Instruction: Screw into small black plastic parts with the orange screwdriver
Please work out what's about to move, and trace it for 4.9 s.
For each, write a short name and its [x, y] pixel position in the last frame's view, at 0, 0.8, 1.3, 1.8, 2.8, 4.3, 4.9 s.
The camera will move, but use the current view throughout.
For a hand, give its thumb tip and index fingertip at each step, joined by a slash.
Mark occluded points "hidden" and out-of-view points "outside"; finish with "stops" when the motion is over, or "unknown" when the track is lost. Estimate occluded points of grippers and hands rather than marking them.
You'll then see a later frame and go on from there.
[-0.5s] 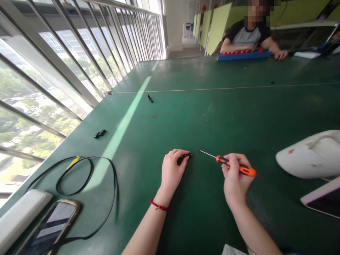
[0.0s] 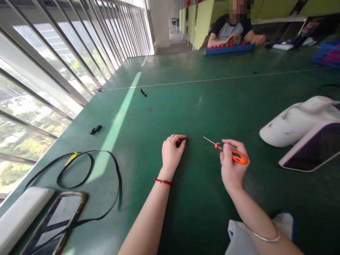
orange and black screwdriver: [232, 152] [221, 140] [219, 141] [217, 135] [213, 145] [210, 141] [210, 147]
right hand: [225, 145]/[223, 144] [215, 132]/[214, 137] [213, 133]/[211, 139] [207, 135]/[216, 130] [201, 137]/[205, 136] [200, 140]/[210, 129] [200, 139]/[201, 137]

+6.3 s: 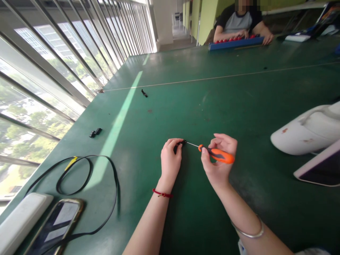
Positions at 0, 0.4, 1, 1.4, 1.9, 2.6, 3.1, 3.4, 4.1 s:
right hand: [202, 149]/[212, 139] [201, 150]/[213, 137] [203, 147]/[203, 146] [204, 148]/[206, 144] [204, 147]/[205, 146] [202, 147]/[207, 143] [202, 147]/[208, 143] [203, 147]/[206, 144] [205, 149]/[211, 144]

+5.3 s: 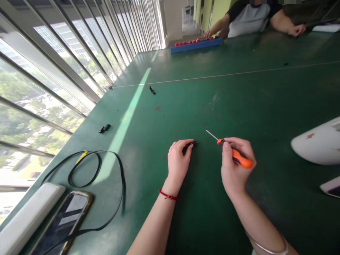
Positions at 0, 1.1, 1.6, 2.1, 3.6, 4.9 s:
orange and black screwdriver: [234, 152] [209, 149] [211, 148] [214, 148] [215, 145] [215, 144]
small black plastic part: [190, 145] [194, 148] [194, 147] [197, 148] [117, 138] [118, 136]
left hand: [191, 145]/[194, 142] [196, 148]/[198, 148] [197, 148]/[199, 147] [200, 149]/[201, 148] [112, 135]/[113, 136] [118, 138]/[115, 137]
right hand: [224, 144]/[224, 142] [203, 150]/[200, 146] [201, 149]/[201, 147] [204, 148]/[203, 146] [206, 147]/[204, 142] [207, 147]/[204, 142]

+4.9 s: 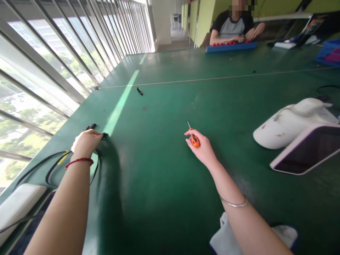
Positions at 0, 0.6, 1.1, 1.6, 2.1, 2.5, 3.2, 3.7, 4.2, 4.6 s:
orange and black screwdriver: [194, 138] [194, 138] [199, 137] [210, 141] [208, 140] [209, 141] [210, 140] [208, 140] [206, 135] [205, 134]
small black plastic part: [104, 135] [109, 132] [180, 128] [175, 133] stops
left hand: [104, 137]/[102, 137] [116, 134]/[114, 133] [181, 129]/[182, 128] [175, 135]/[179, 132] stops
right hand: [187, 141]/[185, 137] [187, 140]/[185, 137] [191, 133]/[189, 132] [203, 134]/[203, 138] [202, 133]/[201, 137] [202, 134]/[201, 137] [203, 133]/[202, 137] [199, 133]/[203, 133] [197, 135]/[207, 129] [196, 136]/[206, 129]

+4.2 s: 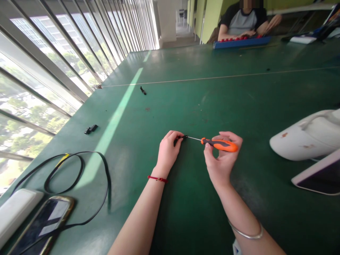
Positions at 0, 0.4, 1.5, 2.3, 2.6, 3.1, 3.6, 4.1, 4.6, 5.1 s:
orange and black screwdriver: [218, 144] [217, 143] [212, 152] [212, 155] [213, 154] [212, 154] [211, 151] [213, 150] [212, 154] [212, 145]
right hand: [206, 144]/[219, 137] [205, 144]/[218, 138] [201, 145]/[208, 138] [202, 146]/[203, 144] [203, 146]/[215, 137] [203, 145]/[207, 140] [201, 145]/[208, 138] [201, 146]/[210, 137] [201, 144]/[204, 141] [202, 146]/[209, 138]

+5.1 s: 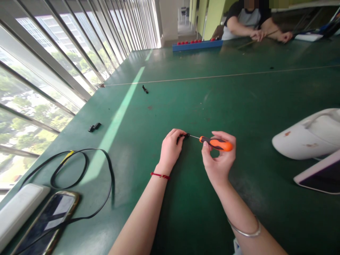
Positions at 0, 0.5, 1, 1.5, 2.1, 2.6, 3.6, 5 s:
orange and black screwdriver: [215, 143] [217, 147] [214, 148] [218, 141] [214, 152] [214, 150] [214, 152] [215, 145]

